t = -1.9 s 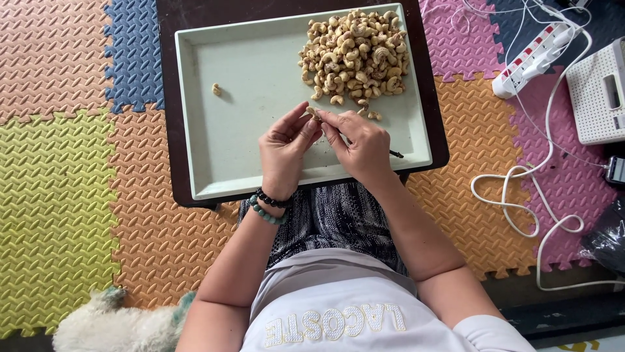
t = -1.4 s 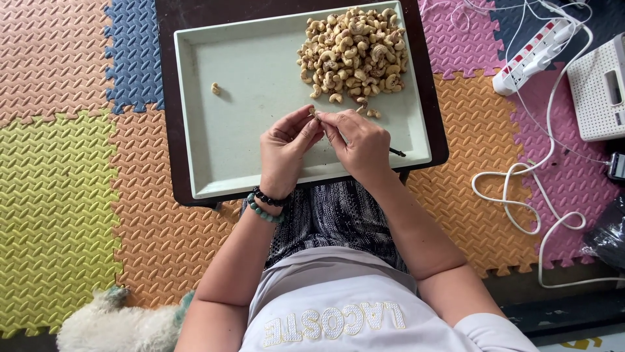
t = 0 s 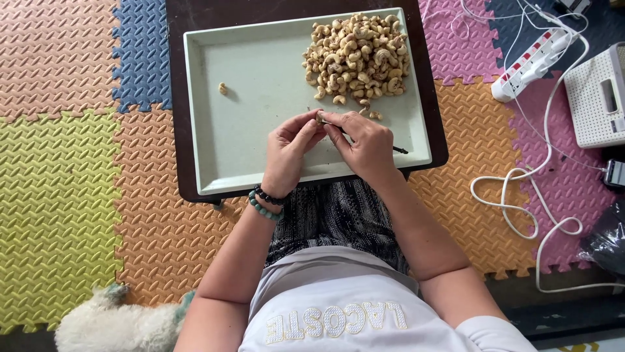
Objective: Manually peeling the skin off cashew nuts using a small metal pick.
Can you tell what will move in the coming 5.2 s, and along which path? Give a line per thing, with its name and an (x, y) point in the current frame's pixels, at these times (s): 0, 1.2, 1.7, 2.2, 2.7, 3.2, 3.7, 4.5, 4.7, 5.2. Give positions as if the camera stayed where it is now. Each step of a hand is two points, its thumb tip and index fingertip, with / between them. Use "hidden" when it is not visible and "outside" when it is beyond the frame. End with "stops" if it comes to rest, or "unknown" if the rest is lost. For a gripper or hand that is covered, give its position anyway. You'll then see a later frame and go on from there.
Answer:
black-handled metal pick: (398, 150) (399, 154) (397, 153) (398, 151) (398, 152) (398, 152) (402, 155) (391, 116) (376, 115) (353, 131)
curved pale cashew nut: (319, 118) (317, 117) (319, 113) (321, 114) (320, 115) (321, 117) (323, 116) (246, 106) (228, 104) (228, 104)
cashew nut with skin patches: (375, 115) (375, 115) (375, 115) (375, 115) (375, 115) (375, 115) (373, 114) (370, 112) (342, 107) (311, 111)
left hand: (314, 123)/(318, 111) (317, 122)/(313, 102) (314, 120)/(316, 102) (317, 123)/(317, 113) (318, 122)/(320, 113) (320, 122)/(321, 114) (322, 122)/(323, 113) (258, 99)/(245, 81) (330, 121)/(331, 102) (304, 111)/(307, 100)
right hand: (325, 125)/(321, 119) (335, 117)/(329, 112) (330, 118)/(323, 110) (327, 121)/(323, 109) (331, 119)/(324, 112) (330, 120)/(324, 114) (338, 116)/(331, 109) (375, 118)/(378, 85) (351, 114)/(364, 73) (325, 118)/(320, 107)

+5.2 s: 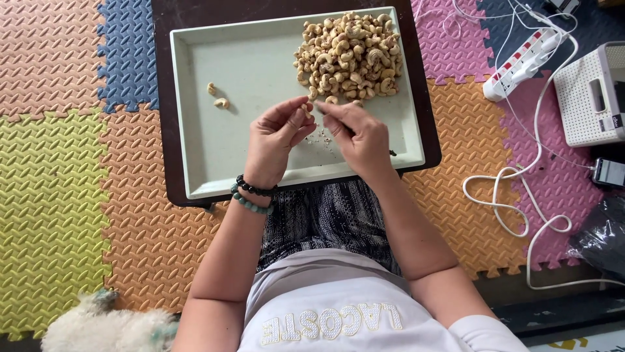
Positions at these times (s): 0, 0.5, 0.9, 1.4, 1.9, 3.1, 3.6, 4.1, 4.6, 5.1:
black-handled metal pick: (350, 131) (343, 132) (343, 131) (344, 133) (348, 129) (349, 127) (395, 150) (394, 148) (348, 135) (347, 132)
left hand: (300, 110)/(303, 99) (300, 111)/(301, 101) (305, 112)/(306, 101) (308, 114)/(308, 104) (312, 115)/(311, 97) (317, 121)/(314, 101) (321, 120)/(316, 101) (319, 119)/(313, 104) stops

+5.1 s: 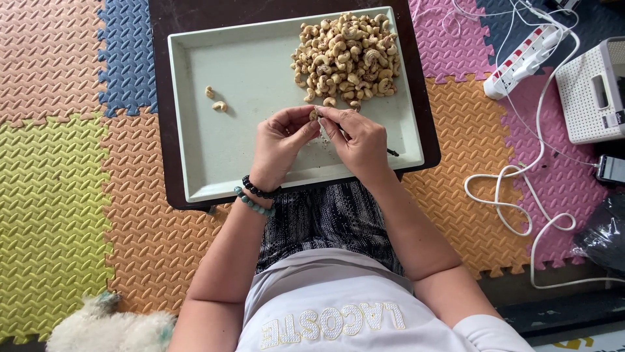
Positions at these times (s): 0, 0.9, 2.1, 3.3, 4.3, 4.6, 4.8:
black-handled metal pick: (345, 132) (346, 131) (345, 134) (346, 134) (395, 153) (345, 136) (345, 137)

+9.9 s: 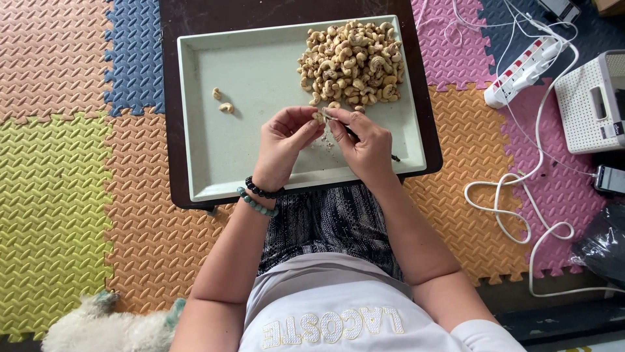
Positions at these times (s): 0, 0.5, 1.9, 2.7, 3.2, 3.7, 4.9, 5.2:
black-handled metal pick: (351, 134) (347, 135) (350, 137) (352, 136) (350, 136) (350, 136) (346, 135) (397, 156)

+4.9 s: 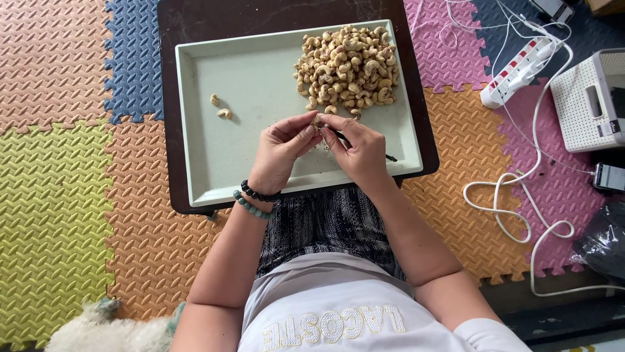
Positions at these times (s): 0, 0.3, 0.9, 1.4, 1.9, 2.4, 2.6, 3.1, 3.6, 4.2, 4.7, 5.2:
black-handled metal pick: (342, 138) (393, 158) (342, 140) (345, 142) (393, 159) (394, 159) (348, 141) (350, 138) (348, 140) (354, 139) (375, 120) (359, 121)
cashew nut with skin patches: (317, 125) (317, 123) (316, 123) (315, 122) (318, 121) (319, 122) (320, 121) (323, 120) (323, 119) (321, 119) (240, 102) (238, 112)
small cashew nut piece: (355, 118) (355, 118) (355, 118) (355, 118) hidden hidden hidden hidden hidden hidden (358, 123) (338, 114)
left hand: (312, 129)/(313, 114) (314, 128)/(313, 115) (316, 129)/(312, 115) (317, 128)/(305, 105) (318, 129)/(306, 106) (319, 128)/(310, 108) (319, 127)/(310, 108) (322, 131)/(317, 113) (318, 128)/(316, 116) (309, 120)/(316, 119) (239, 107)/(237, 101) (332, 128)/(334, 103)
right hand: (322, 128)/(320, 119) (327, 128)/(319, 120) (323, 128)/(317, 119) (323, 129)/(319, 120) (329, 125)/(322, 119) (330, 127)/(322, 121) (327, 128)/(323, 121) (330, 123)/(327, 117) (328, 126)/(325, 117) (336, 123)/(332, 116) (363, 117)/(368, 91) (333, 118)/(349, 88)

